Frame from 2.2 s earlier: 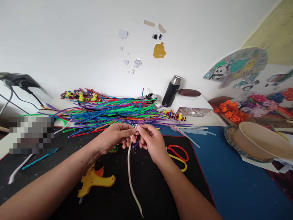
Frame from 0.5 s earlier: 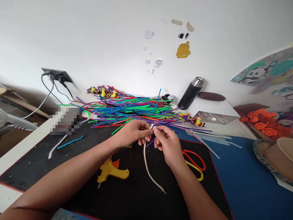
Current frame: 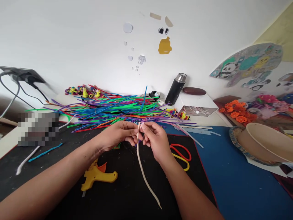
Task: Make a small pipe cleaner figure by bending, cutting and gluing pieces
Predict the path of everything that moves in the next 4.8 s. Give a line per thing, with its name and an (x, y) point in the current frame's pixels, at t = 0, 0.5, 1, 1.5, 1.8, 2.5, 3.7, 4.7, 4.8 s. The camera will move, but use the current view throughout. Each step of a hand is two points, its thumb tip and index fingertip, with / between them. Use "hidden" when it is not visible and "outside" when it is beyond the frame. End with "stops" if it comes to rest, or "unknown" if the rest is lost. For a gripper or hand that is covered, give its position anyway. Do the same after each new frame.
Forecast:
cream pipe cleaner: (141, 169) (137, 168) (136, 169) (96, 137) (94, 113) stops
pinkish-white pipe cleaner: (31, 155) (31, 155) (31, 155) (31, 155) (31, 155) hidden (114, 145) (114, 151) (112, 151)
small pale pink pipe cleaner piece: (142, 125) (141, 125) (141, 125) (141, 126) (141, 126) (135, 130) (139, 126) stops
left hand: (143, 131)/(142, 138) (145, 130)/(140, 139) (146, 131)/(140, 140) (71, 96)/(74, 96) (64, 109)/(65, 108) unknown
right hand: (142, 124)/(141, 127) (141, 124)/(140, 127) (140, 124)/(141, 128) (140, 125)/(141, 128) (139, 126)/(141, 128) (135, 128)/(136, 132) (139, 126)/(138, 130) stops

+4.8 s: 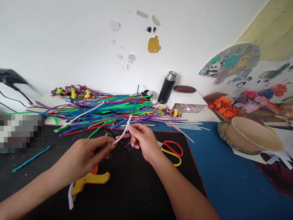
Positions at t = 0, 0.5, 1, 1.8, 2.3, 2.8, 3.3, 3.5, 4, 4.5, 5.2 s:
pinkish-white pipe cleaner: (100, 151) (94, 149) (88, 149) (55, 127) (58, 131) (57, 129) (65, 132) stops
long pink pipe cleaner: hidden hidden hidden hidden hidden hidden hidden hidden hidden (172, 108) (78, 50)
small pale pink pipe cleaner piece: (129, 126) (127, 127) (126, 129) (125, 129) (125, 130) (124, 130) (131, 125) (132, 124) (134, 123) (133, 124) (128, 127)
left hand: (114, 148)/(115, 150) (109, 147)/(108, 150) (106, 144)/(106, 148) (72, 122)/(70, 124) (71, 126)/(70, 129) (76, 122)/(73, 118) (138, 110)/(137, 111) (155, 115)/(157, 116) (166, 120)/(165, 122) (168, 104)/(167, 106) (75, 45)/(82, 45)
right hand: (128, 126)/(128, 131) (128, 126)/(128, 130) (126, 127)/(127, 131) (126, 127)/(126, 131) (124, 128)/(125, 132) (124, 128)/(124, 133) (131, 123)/(129, 128) (133, 122)/(130, 126) (135, 121)/(131, 125) (134, 122)/(129, 126) (129, 125)/(127, 130)

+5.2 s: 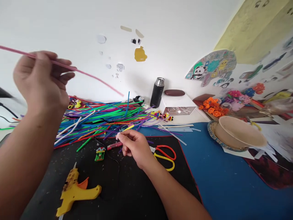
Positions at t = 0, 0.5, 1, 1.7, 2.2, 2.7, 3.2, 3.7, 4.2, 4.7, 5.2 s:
long pink pipe cleaner: (62, 65) (111, 161) (116, 159) (75, 135) (86, 161) (84, 168) (85, 168) (87, 167) (89, 166) (89, 165) (97, 166)
small pale pink pipe cleaner piece: (118, 136) (127, 127) (129, 126) (128, 127) (126, 128) (130, 126) (130, 125) (131, 126) stops
left hand: (59, 60)/(66, 61) (123, 144)/(120, 157) (135, 138)/(133, 145) (97, 109)/(103, 107) (120, 130)/(122, 139) (124, 137)/(119, 146) (124, 139)/(119, 147) (125, 139)/(119, 148) (126, 139)/(120, 149) (126, 140)/(120, 149) (124, 139)/(120, 150)
right hand: (117, 134)/(117, 138) (128, 126)/(128, 129) (130, 125)/(130, 128) (127, 127)/(128, 129) (126, 128)/(127, 130) (129, 126)/(129, 128) (130, 125)/(130, 128) (130, 124)/(129, 128) (129, 125)/(129, 128) stops

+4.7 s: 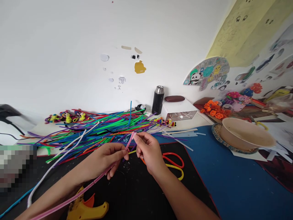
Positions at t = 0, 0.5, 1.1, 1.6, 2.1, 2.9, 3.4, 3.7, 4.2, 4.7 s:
long pink pipe cleaner: (97, 179) (105, 179) (103, 174) (106, 175) (99, 171) (95, 173) (100, 173) (103, 168) (106, 166) (108, 168)
small pale pink pipe cleaner piece: (134, 135) (133, 136) (132, 138) (131, 139) (131, 139) stops
left hand: (132, 150)/(127, 160) (130, 148)/(127, 161) (128, 149)/(128, 155) (126, 144)/(127, 148) (122, 138)/(125, 150) (122, 138)/(123, 145) (124, 144)/(126, 150) (124, 146)/(127, 148) (127, 143)/(126, 152) (130, 145)/(128, 152)
right hand: (134, 134)/(133, 137) (133, 135)/(133, 137) (132, 136)/(133, 141) (130, 137)/(132, 142) (129, 137)/(131, 143) (128, 139)/(130, 144) (129, 138)/(131, 142) (129, 138)/(130, 142) (130, 138)/(131, 141) (128, 140)/(129, 142)

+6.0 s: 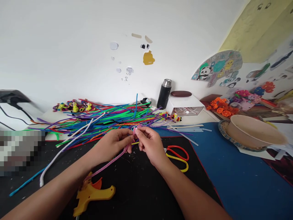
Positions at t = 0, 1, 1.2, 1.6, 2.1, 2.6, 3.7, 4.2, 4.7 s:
long pink pipe cleaner: (114, 159) (109, 160) (109, 160) (109, 160) (109, 160) (108, 160) (112, 158) (115, 158) (121, 160)
left hand: (138, 136)/(134, 147) (136, 134)/(133, 145) (136, 134)/(133, 145) (136, 134)/(132, 145) (136, 134)/(133, 144) (135, 134)/(133, 144) (127, 126)/(130, 132) (127, 124)/(131, 129) (134, 132)/(135, 142)
right hand: (135, 129)/(134, 133) (134, 129)/(134, 134) (134, 129)/(134, 134) (134, 129)/(134, 134) (134, 129)/(134, 134) (133, 129)/(133, 134) (140, 131)/(138, 132) (128, 136)/(128, 141) (134, 132)/(128, 134)

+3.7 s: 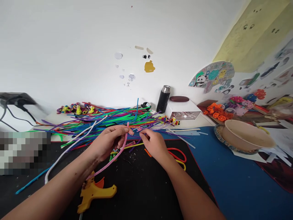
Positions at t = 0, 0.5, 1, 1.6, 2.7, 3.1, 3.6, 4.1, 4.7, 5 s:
long pink pipe cleaner: (115, 157) (118, 158) (124, 158) (124, 159) (124, 159) (131, 168) (152, 178) (150, 180) (145, 177) (151, 172)
left hand: (130, 128)/(132, 134) (130, 126)/(132, 131) (136, 133)/(136, 143) (138, 136)/(138, 144) (136, 136)/(142, 137) (136, 137)/(141, 138) (131, 138)/(135, 136) (130, 138)/(132, 139) (132, 132)/(129, 136) (131, 135)/(128, 139)
right hand: (141, 134)/(139, 134) (130, 138)/(130, 142) (136, 133)/(130, 136) (136, 134)/(135, 138) (137, 133)/(139, 143) (137, 132)/(136, 139) (133, 138)/(135, 147) (133, 136)/(134, 145) (132, 136)/(130, 145) (134, 134)/(132, 141)

